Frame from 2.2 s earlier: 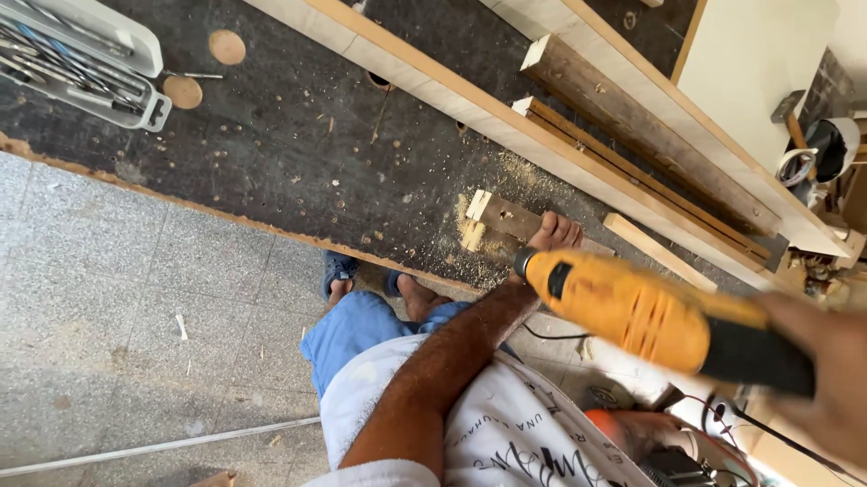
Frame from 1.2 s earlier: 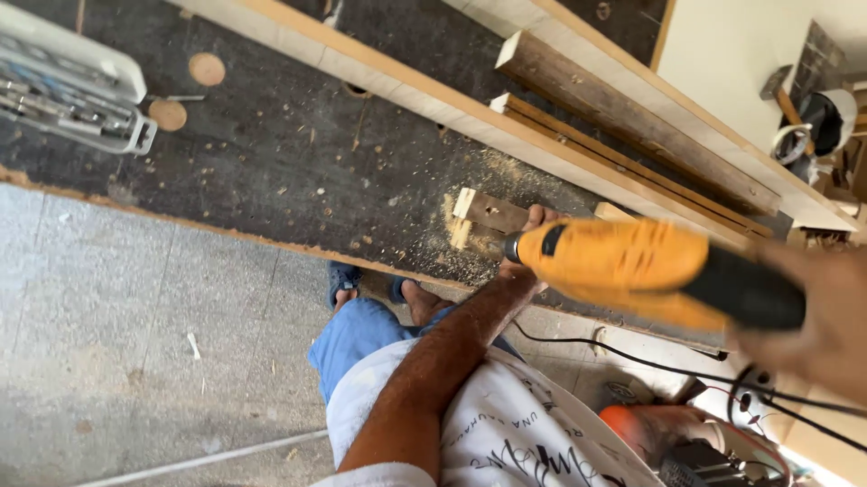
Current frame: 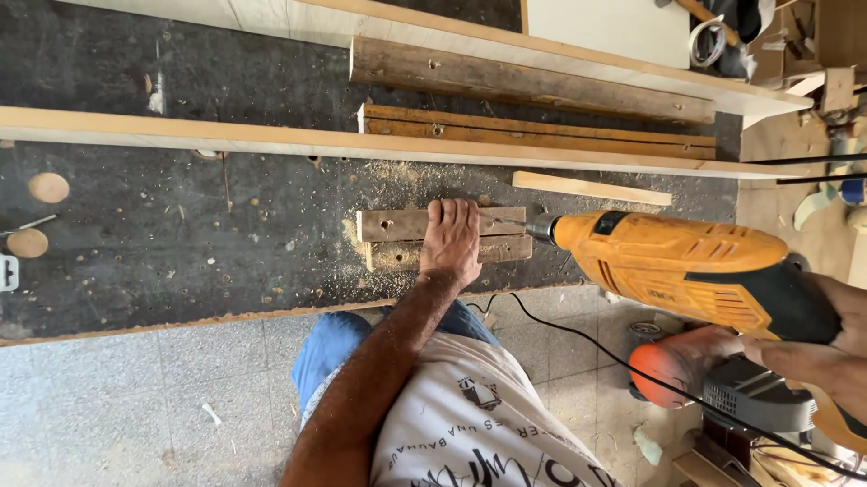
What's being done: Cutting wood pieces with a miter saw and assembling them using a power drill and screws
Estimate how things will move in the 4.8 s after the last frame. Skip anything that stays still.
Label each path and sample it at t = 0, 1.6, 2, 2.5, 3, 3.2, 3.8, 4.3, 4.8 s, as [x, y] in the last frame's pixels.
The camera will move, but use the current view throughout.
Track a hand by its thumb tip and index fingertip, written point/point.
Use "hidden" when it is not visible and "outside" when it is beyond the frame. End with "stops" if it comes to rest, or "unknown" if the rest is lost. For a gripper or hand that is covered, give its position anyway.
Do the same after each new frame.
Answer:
orange power drill: [684, 271] [665, 308] [656, 217] [625, 301] [661, 272] [624, 314] [669, 257] [701, 311] [677, 323]
long twist drill bit: [507, 223] [511, 232] [500, 219] [498, 225] [507, 221] [501, 225] [507, 220] [515, 247] [512, 248]
left hand: [470, 256]/[467, 202] [469, 230]/[470, 213] [473, 249]/[470, 210] [466, 227]/[470, 213] [467, 244]/[471, 213] [474, 251]/[469, 211] [479, 258]/[471, 212] stops
right hand: [749, 344]/[755, 290] [753, 383]/[752, 325] [752, 263]/[733, 210] [716, 372]/[714, 312] [709, 363]/[715, 318] [684, 393]/[695, 317] [725, 334]/[714, 289] [769, 398]/[783, 329] [755, 392]/[741, 328]

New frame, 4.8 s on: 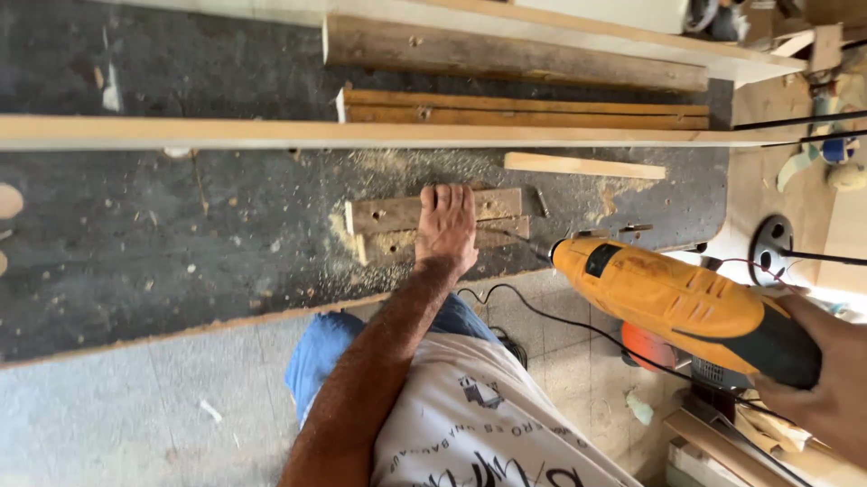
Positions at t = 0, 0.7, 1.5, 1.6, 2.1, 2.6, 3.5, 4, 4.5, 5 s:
orange power drill: [677, 304] [674, 246] [687, 250] [695, 265] [643, 286] [682, 292] [600, 328] [545, 352] [404, 362] [310, 319]
long twist drill bit: [507, 234] [507, 232] [511, 234] [516, 232] [520, 234] [524, 236] hidden hidden [213, 247] [144, 221]
left hand: [469, 247]/[459, 192] [468, 252]/[460, 190] [470, 247]/[464, 192] [470, 246]/[466, 189] [472, 249]/[464, 190] [473, 250]/[464, 191] [471, 251]/[469, 192] [465, 270]/[482, 266] [289, 325]/[313, 333] [143, 258]/[161, 288]
right hand: [757, 371]/[743, 307] [755, 308]/[757, 294] [764, 313]/[755, 291] [759, 337]/[760, 322] [730, 348]/[718, 283] [737, 369]/[739, 325] unknown

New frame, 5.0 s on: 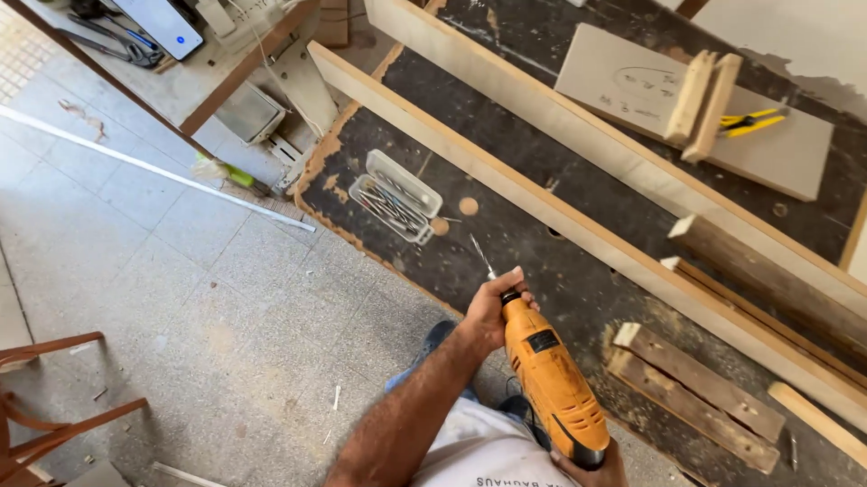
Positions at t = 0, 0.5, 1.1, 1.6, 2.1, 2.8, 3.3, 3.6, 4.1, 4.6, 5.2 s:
orange power drill: [551, 379] [525, 344] [602, 410] outside outside outside outside outside outside outside outside
long twist drill bit: [480, 252] [467, 234] [434, 191] stops
short drill bit: [793, 450] [793, 450] [793, 450] [793, 450] [793, 450] [835, 465] outside outside outside outside outside
left hand: [523, 270]/[514, 291] [503, 239]/[499, 256] [618, 301]/[622, 313] [763, 471]/[758, 484] outside [771, 440]/[755, 430] outside/[860, 467] outside outside outside outside
right hand: [551, 453]/[575, 433] [518, 419]/[523, 403] outside/[589, 471] outside outside outside outside outside outside outside outside

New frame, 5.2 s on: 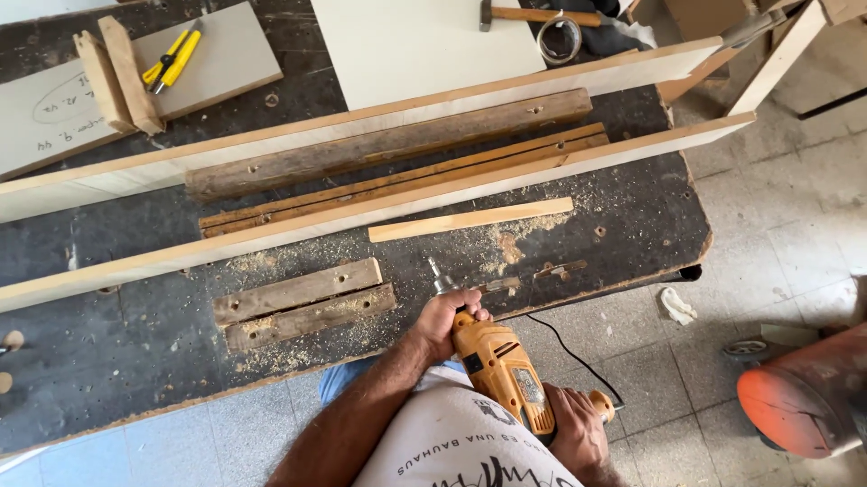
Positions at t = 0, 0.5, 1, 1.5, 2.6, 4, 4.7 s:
orange power drill: [501, 368] [501, 367] [531, 263] stops
pair of short wood pieces: [306, 306] [306, 306] [306, 306] [306, 306] [289, 296] [292, 321] [299, 323]
short drill bit: [433, 266] [425, 273] [427, 238] [419, 243] stops
left hand: [480, 300]/[472, 302] [477, 295]/[469, 301] [470, 300]/[469, 291] [262, 371]/[259, 366] [207, 320]/[213, 311] [233, 380]/[206, 295] [232, 375]/[214, 295]
right hand: [531, 418]/[540, 386] [527, 423]/[537, 385] [572, 288]/[587, 281] [497, 301]/[520, 269] [341, 286]/[359, 274] [352, 345]/[324, 281] [363, 344]/[328, 281]

